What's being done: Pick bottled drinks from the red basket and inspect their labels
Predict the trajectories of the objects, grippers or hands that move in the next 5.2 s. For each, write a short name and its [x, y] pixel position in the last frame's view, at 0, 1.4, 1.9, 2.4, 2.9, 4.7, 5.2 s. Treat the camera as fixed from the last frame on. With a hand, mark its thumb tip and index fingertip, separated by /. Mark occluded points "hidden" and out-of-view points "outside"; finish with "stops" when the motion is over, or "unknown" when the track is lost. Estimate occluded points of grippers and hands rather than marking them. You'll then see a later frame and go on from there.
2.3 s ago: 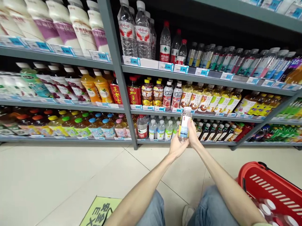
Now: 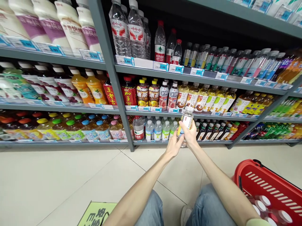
left hand: [183, 134]/[182, 129] [177, 131]/[181, 137] [183, 135]/[181, 130] [186, 139]/[181, 129] [181, 132]/[181, 129] [186, 144]/[183, 127] [182, 143]/[183, 127]
right hand: [180, 122]/[185, 121] [184, 121]/[186, 122] [196, 119]/[183, 121] unknown

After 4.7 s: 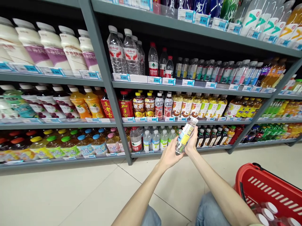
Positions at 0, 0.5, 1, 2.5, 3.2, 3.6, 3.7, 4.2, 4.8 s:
left hand: [184, 152]/[180, 136] [180, 152]/[180, 136] [185, 152]/[179, 135] [183, 150]/[181, 142] [183, 150]/[186, 141] [183, 150]/[184, 140] [183, 150]/[183, 140] [183, 150]/[183, 140] [180, 146]/[179, 136]

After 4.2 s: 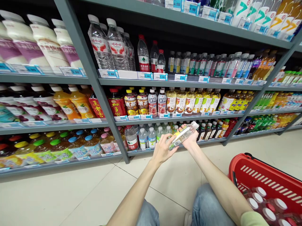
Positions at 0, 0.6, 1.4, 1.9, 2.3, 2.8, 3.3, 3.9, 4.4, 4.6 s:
left hand: [177, 146]/[177, 136] [174, 142]/[173, 133] [184, 154]/[179, 145] [183, 154]/[179, 146] [183, 153]/[179, 146] [183, 158]/[178, 146] [181, 155]/[176, 138] [180, 158]/[178, 147] [182, 160]/[181, 146] [179, 157]/[178, 144]
right hand: [190, 126]/[187, 125] [188, 124]/[184, 121] [188, 127]/[181, 126] [187, 128]/[180, 126] [187, 127]/[181, 126] [187, 128]/[181, 127] [191, 129]/[185, 128] [189, 123]/[182, 125] [183, 124]/[183, 126] [182, 124]/[182, 126]

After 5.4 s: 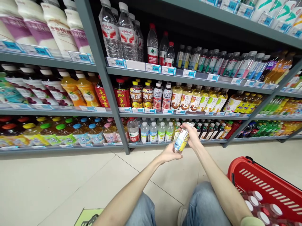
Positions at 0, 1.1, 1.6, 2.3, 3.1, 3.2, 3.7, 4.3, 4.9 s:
left hand: [184, 158]/[182, 148] [182, 155]/[180, 148] [178, 153]/[177, 141] [178, 153]/[177, 141] [177, 144]/[177, 133] [178, 144]/[177, 133] [178, 140]/[173, 131] [173, 133]/[176, 138] [172, 134]/[175, 139]
right hand: [182, 124]/[183, 125] [185, 123]/[187, 123] [186, 124]/[189, 126] [186, 125]/[189, 126] [195, 123]/[195, 127] [195, 123]/[196, 127] [194, 122]/[195, 125] [194, 119]/[196, 121] [195, 119]/[196, 124]

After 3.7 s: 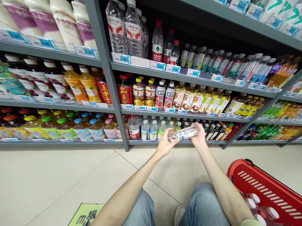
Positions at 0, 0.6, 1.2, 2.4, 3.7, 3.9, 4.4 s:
left hand: [179, 140]/[174, 130] [175, 132]/[177, 137] [174, 133]/[176, 139] [174, 132]/[173, 134] [176, 132]/[172, 133] [177, 134]/[173, 132] [182, 143]/[176, 133]

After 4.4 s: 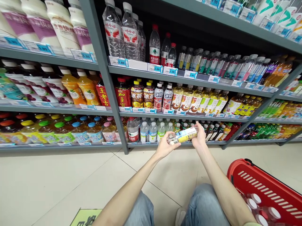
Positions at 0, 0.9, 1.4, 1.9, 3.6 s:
clear drink bottle with white cap and yellow, white and blue label: [184, 136] [182, 137] [183, 135] [185, 135] [183, 128]
left hand: [181, 144]/[175, 135] [171, 134]/[177, 144] [182, 143]/[174, 131] [177, 136]/[178, 139] [172, 137]/[171, 127]
right hand: [196, 121]/[197, 126] [195, 121]/[198, 122] [199, 121]/[199, 127] [200, 120]/[200, 123] [180, 130]/[186, 120]

